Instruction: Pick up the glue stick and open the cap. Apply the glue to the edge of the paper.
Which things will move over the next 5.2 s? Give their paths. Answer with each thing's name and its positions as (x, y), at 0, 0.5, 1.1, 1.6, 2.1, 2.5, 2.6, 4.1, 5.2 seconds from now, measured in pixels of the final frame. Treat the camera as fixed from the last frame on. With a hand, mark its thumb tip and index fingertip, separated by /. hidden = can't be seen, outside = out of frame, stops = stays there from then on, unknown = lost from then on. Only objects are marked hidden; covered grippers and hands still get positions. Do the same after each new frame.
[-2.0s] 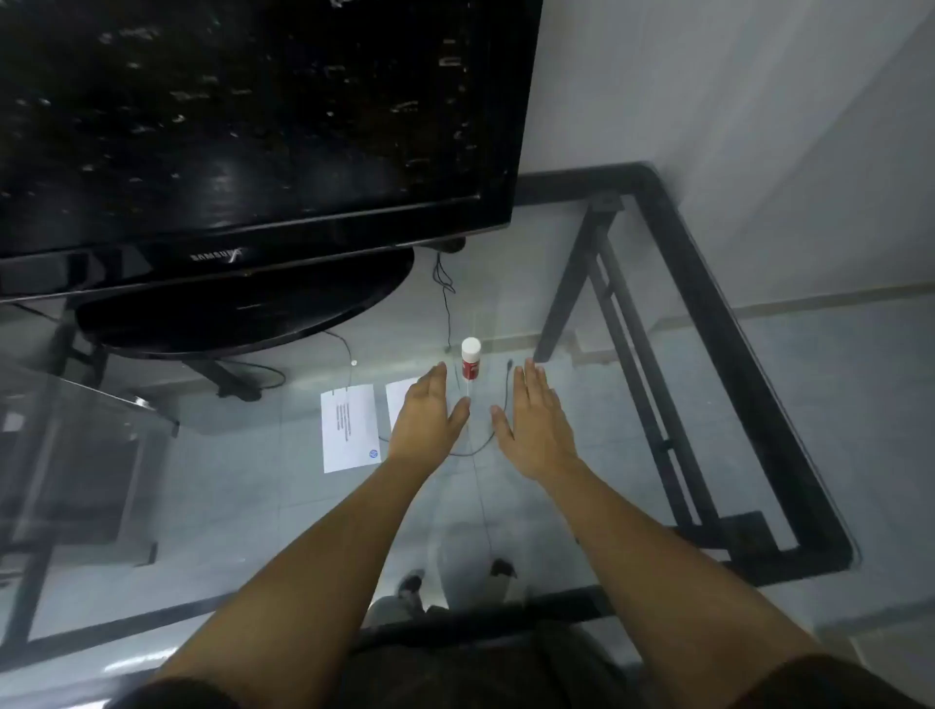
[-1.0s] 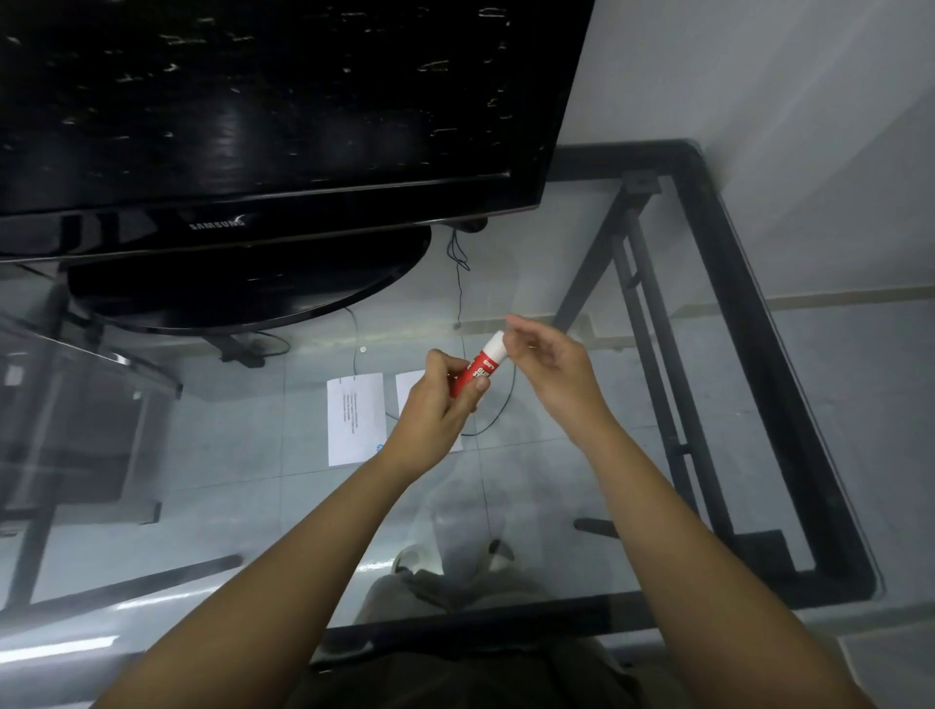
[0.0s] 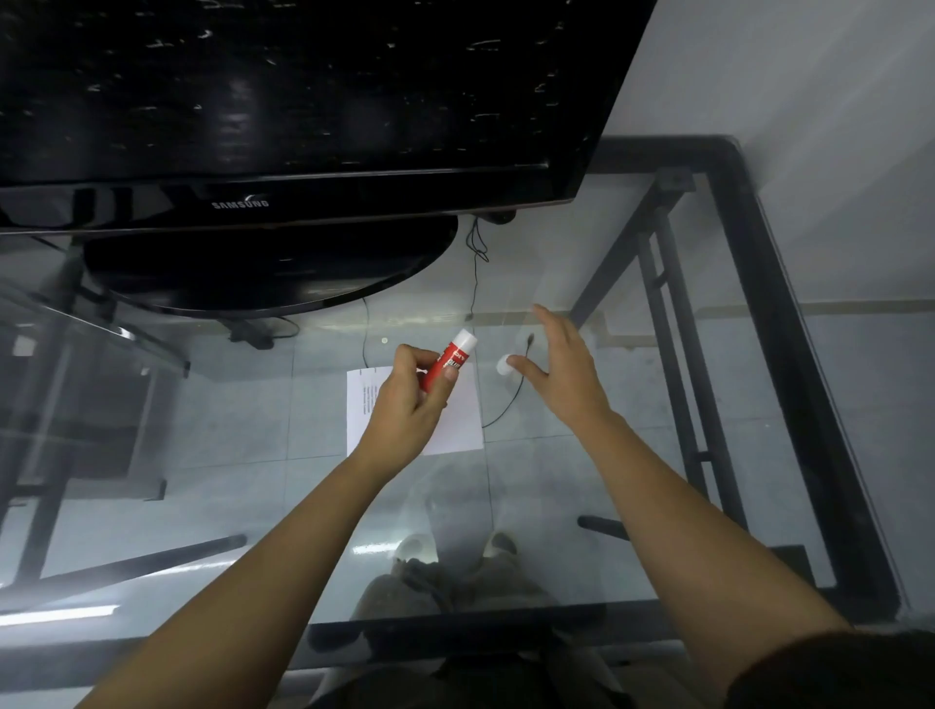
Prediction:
red and white glue stick: (449, 361) (457, 344) (480, 338) (481, 333) (490, 336) (485, 337) (483, 337) (401, 411) (427, 424)
left hand: (453, 366)/(438, 359) (429, 355)/(435, 353) (437, 346)/(448, 354) (444, 353)/(448, 348) (445, 361)/(448, 354) (444, 373)/(428, 360) (446, 376)/(426, 348) (416, 415)/(415, 400) (437, 447)/(426, 435)
right hand: (509, 357)/(533, 310) (481, 355)/(484, 340) (485, 326)/(480, 327) (488, 314)/(484, 322) (491, 321)/(492, 323) (485, 323)/(486, 325) (483, 324)/(485, 325) (465, 439)/(475, 407) (460, 444)/(474, 409)

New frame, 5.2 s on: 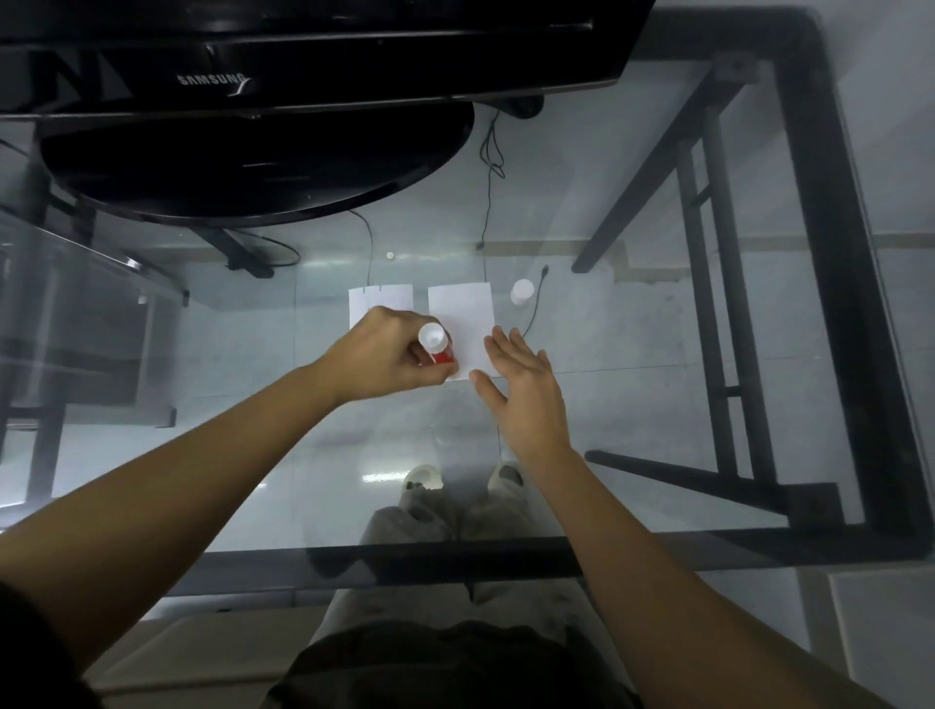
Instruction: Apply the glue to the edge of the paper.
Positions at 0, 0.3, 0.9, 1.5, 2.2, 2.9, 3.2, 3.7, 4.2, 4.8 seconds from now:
red and white glue stick: (438, 346) (425, 263) (444, 307) (456, 320) (465, 266) (484, 311) (470, 270) (457, 279) (444, 260) (415, 256)
left hand: (449, 371)/(437, 358) (446, 294)/(429, 283) (457, 338)/(445, 325) (465, 341)/(447, 334) (479, 289)/(456, 285) (494, 337)/(477, 330) (485, 292)/(474, 281) (470, 312)/(462, 301) (459, 286)/(443, 276) (430, 273)/(428, 258)
right hand: (474, 369)/(490, 333) (475, 369)/(490, 333) (475, 368)/(490, 333) (475, 366)/(490, 330) (477, 364)/(540, 317) (476, 362)/(540, 316) (475, 364)/(540, 317) (477, 365)/(540, 318) (477, 365)/(541, 317) (477, 364)/(529, 317)

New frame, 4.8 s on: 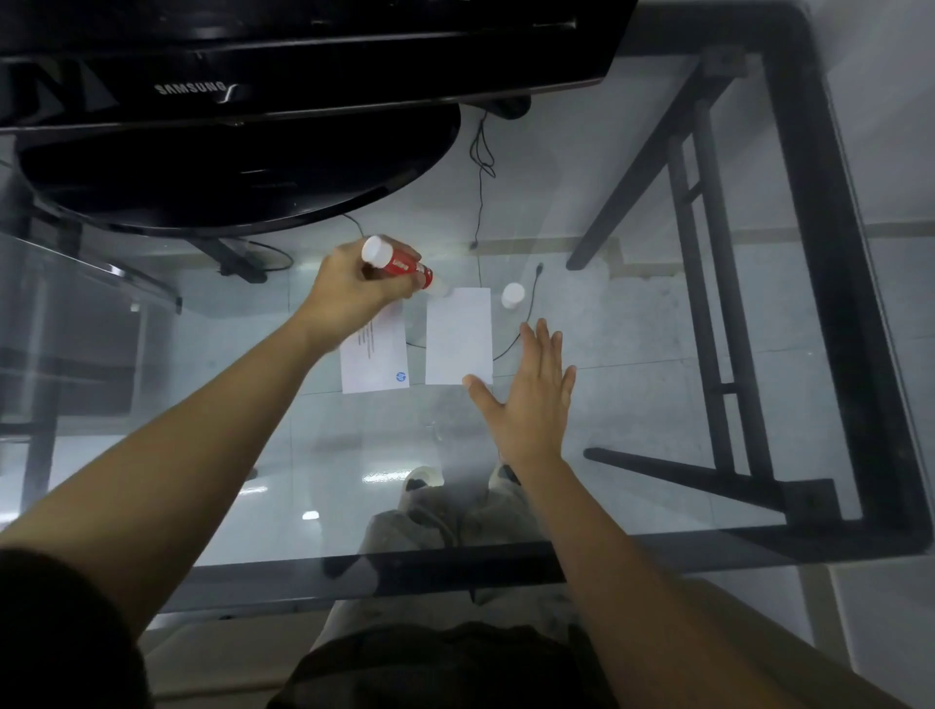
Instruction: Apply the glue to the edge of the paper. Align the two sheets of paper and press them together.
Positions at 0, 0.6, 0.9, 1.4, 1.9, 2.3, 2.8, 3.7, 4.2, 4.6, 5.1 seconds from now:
red and white glue stick: (402, 265) (463, 194) (498, 219) stops
blank white paper sheet: (459, 336) (459, 336) (459, 336) (459, 336) (453, 337) (454, 335) (504, 328) (441, 353) (422, 369) (423, 342) (424, 342)
printed paper sheet with blue logo: (374, 346) (374, 346) (374, 346) (374, 346) (374, 346) (374, 346) (369, 343) (429, 380) (429, 380) hidden hidden
left hand: (419, 280)/(416, 265) (470, 231)/(463, 202) (498, 250)/(494, 213) (456, 277)/(457, 248) (447, 323)/(437, 297) (444, 315)/(419, 275) (346, 354)/(350, 328) (425, 331)/(428, 330) (422, 329)/(402, 301) (413, 317)/(385, 295) (413, 315)/(386, 294)
right hand: (469, 370)/(521, 321) (468, 371)/(485, 334) (469, 371)/(484, 334) (469, 372)/(485, 334) (466, 371)/(485, 333) (470, 361)/(505, 324) (528, 348)/(541, 327) (450, 402)/(463, 363) (463, 328)/(468, 325) (458, 306)/(475, 302) (460, 309)/(471, 307)

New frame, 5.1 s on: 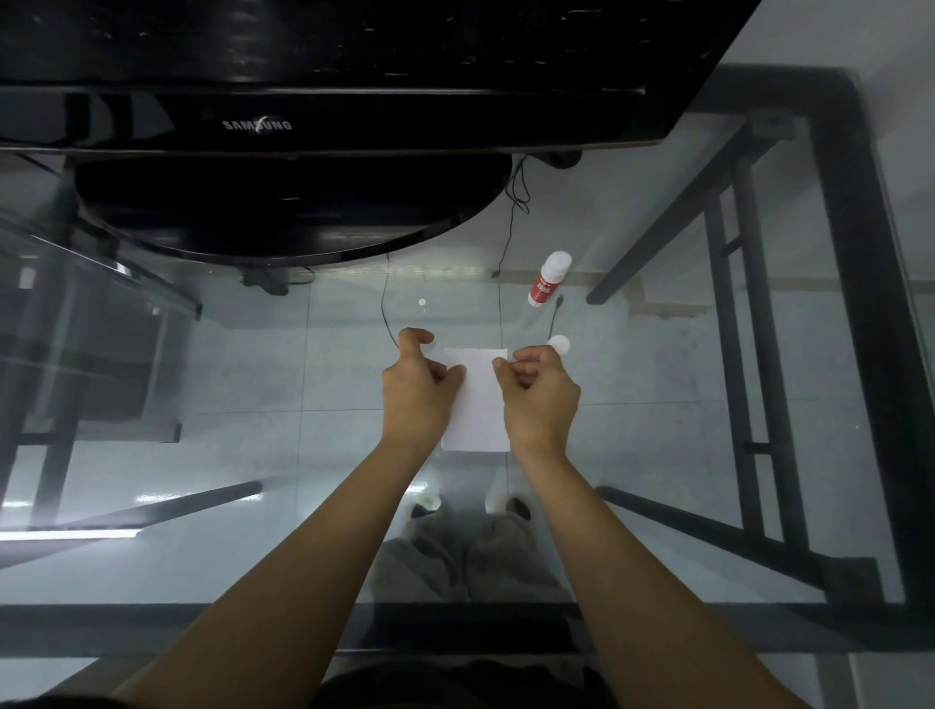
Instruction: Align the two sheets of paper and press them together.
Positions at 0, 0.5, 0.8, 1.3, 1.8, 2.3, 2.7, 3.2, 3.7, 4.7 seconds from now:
left hand: (454, 361)/(428, 337) (457, 360)/(420, 336) (460, 361)/(419, 337) (458, 376)/(441, 361) (471, 422)/(465, 352) (444, 464)/(461, 425) (469, 410)/(457, 357) stops
right hand: (502, 357)/(513, 357) (498, 356)/(512, 355) (487, 393)/(499, 351) (483, 406)/(498, 350) (484, 405)/(499, 349) (484, 406)/(498, 349) (490, 414)/(506, 357) (488, 463)/(495, 404) (471, 427)/(480, 373) (498, 409)/(515, 355)

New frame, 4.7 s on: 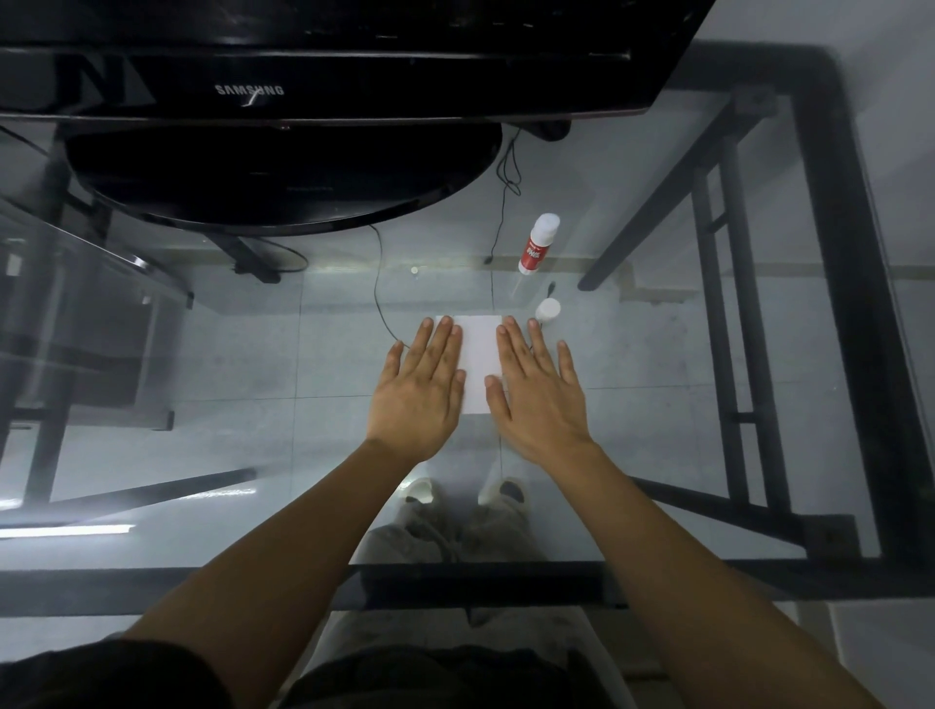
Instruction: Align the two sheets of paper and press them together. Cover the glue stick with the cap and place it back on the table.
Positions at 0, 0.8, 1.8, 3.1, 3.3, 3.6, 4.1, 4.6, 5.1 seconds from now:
red and white glue stick: (538, 244) (538, 244) (538, 244) (533, 228) (531, 192) (524, 68) (583, 40) (553, 81) (578, 43)
left hand: (462, 372)/(449, 325) (459, 405)/(470, 353) (461, 376)/(446, 324) (534, 248)/(518, 224) (532, 216)/(499, 215) (525, 129)/(469, 140) (462, 109)/(510, 126) (438, 123)/(477, 270) (443, 89)/(489, 237)
right hand: (490, 373)/(506, 320) (484, 383)/(496, 327) (484, 380)/(500, 325) (587, 328)/(608, 301) (610, 200)/(571, 209) outside outside outside outside

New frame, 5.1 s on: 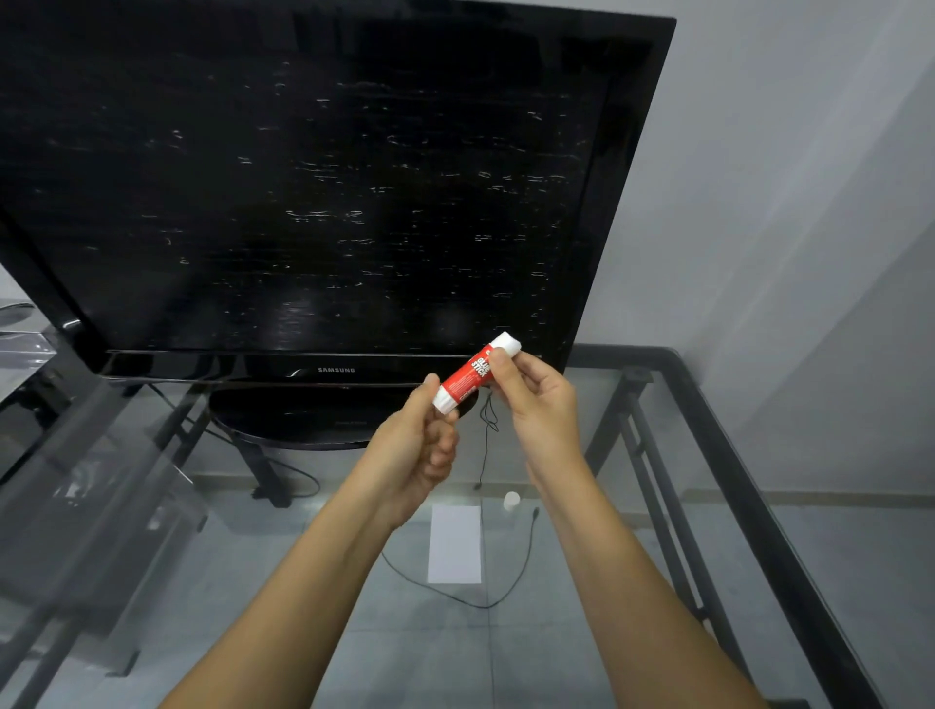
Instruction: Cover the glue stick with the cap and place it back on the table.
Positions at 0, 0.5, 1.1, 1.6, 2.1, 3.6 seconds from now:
red and white glue stick: (476, 373) (472, 381) (446, 405) (483, 393) (515, 397) (509, 465)
white glue stick cap: (511, 501) (511, 501) (509, 500) (524, 386) (550, 380) (513, 452)
left hand: (442, 381)/(455, 422) (467, 410)/(452, 391) (438, 427)/(423, 420) (478, 413)/(467, 405) (503, 419)/(496, 403) (418, 508)/(403, 479)
right hand: (495, 356)/(487, 348) (492, 366)/(485, 372) (518, 506)/(505, 485) (520, 392)/(525, 373) (547, 388)/(553, 359) (505, 466)/(509, 463)

